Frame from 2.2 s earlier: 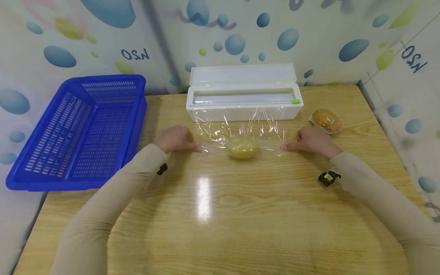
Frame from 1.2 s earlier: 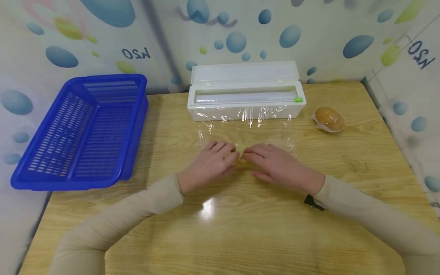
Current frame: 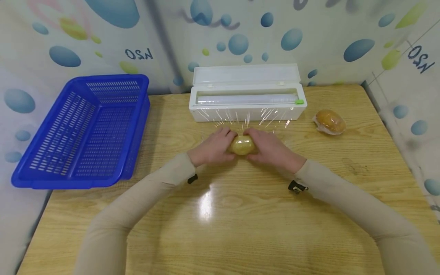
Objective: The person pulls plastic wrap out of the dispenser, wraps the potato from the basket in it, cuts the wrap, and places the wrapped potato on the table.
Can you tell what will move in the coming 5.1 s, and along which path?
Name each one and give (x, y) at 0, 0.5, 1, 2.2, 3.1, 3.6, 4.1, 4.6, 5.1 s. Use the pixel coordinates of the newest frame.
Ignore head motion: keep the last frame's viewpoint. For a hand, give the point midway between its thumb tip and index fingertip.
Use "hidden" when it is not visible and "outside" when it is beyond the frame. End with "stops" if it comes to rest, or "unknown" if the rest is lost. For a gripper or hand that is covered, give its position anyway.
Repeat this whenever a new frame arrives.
yellow potato: (243, 145) (245, 138) (244, 131) (245, 128) (247, 125) (247, 121) stops
clear plastic wrap sheet: (243, 137) (244, 134) (244, 130) (245, 129) (253, 126) (229, 128) stops
left hand: (232, 147) (232, 137) (233, 128) (232, 131) (233, 126) (244, 120) (261, 106) (293, 105) (295, 103)
right hand: (242, 146) (245, 137) (246, 129) (246, 128) (265, 115) (294, 105) stops

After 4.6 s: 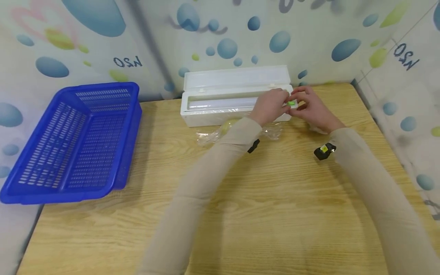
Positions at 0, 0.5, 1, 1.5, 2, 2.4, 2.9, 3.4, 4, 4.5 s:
green slide cutter: (291, 103) (294, 103) (292, 103) (290, 103) (279, 104) (270, 104) (259, 105) (206, 108) (186, 110) (187, 110)
left hand: (284, 106) (286, 105) (283, 105) (283, 105) (272, 105) (262, 105) (249, 105) (197, 109) (180, 111) (191, 113)

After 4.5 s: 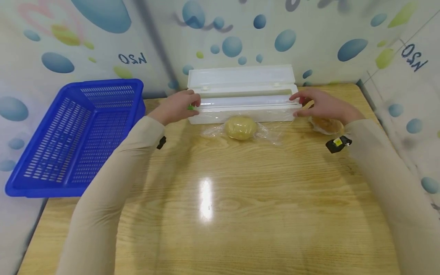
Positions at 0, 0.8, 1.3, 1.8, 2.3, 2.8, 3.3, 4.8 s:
yellow potato: (241, 128) (241, 128) (241, 128) (240, 137) (237, 142) (238, 133) (239, 127) (244, 142)
clear plastic wrap sheet: (242, 128) (242, 128) (242, 128) (241, 138) (238, 142) (239, 133) (241, 128) (248, 152)
left hand: (194, 111) (194, 125) (194, 132) (197, 139) (205, 143) (206, 136) (204, 130) (238, 133)
right hand: (290, 108) (284, 129) (283, 129) (276, 144) (271, 145) (267, 139) (271, 126) (252, 146)

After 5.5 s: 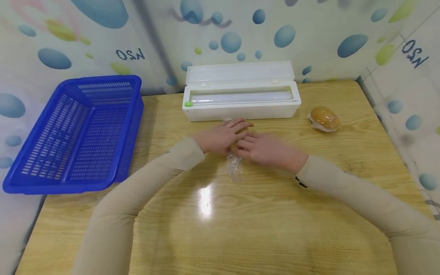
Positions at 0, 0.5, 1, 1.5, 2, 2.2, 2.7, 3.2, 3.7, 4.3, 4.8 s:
clear plastic wrap sheet: (235, 159) (238, 156) (241, 149) (242, 145) (240, 139) (240, 139) (242, 139) (240, 141) (239, 144) (236, 149) (238, 138)
right hand: (238, 152) (236, 159) (244, 158) (245, 150) (242, 143) (242, 142) (250, 135) (247, 147) (242, 146) (236, 148) (234, 139)

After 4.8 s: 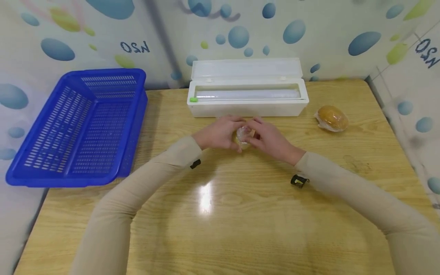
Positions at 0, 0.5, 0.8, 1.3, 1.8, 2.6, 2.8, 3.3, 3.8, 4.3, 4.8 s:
left hand: (242, 137) (241, 134) (239, 129) (240, 130) (239, 124) (235, 132) stops
right hand: (239, 136) (243, 133) (244, 136) (244, 134) (242, 133) (248, 144) (249, 142) (246, 133) (246, 132) (243, 131) (243, 129)

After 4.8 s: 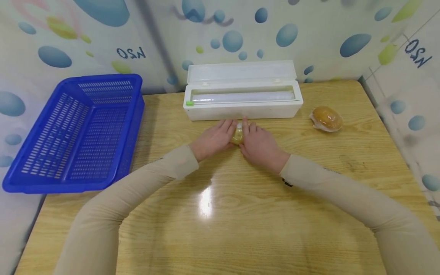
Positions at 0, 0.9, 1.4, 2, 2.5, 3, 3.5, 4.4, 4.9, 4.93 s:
clear plastic wrap sheet: (238, 132) (239, 134) (242, 137) (245, 136) (243, 137) (233, 138) (229, 138) (235, 139) (239, 140) (239, 140)
left hand: (232, 132) (235, 133) (239, 136) (237, 137) (237, 137) (212, 139) (202, 139) (220, 145) (221, 148) (221, 148)
right hand: (239, 132) (239, 135) (241, 136) (247, 135) (245, 139) (239, 136) (227, 134) (229, 131) (233, 131) (233, 131)

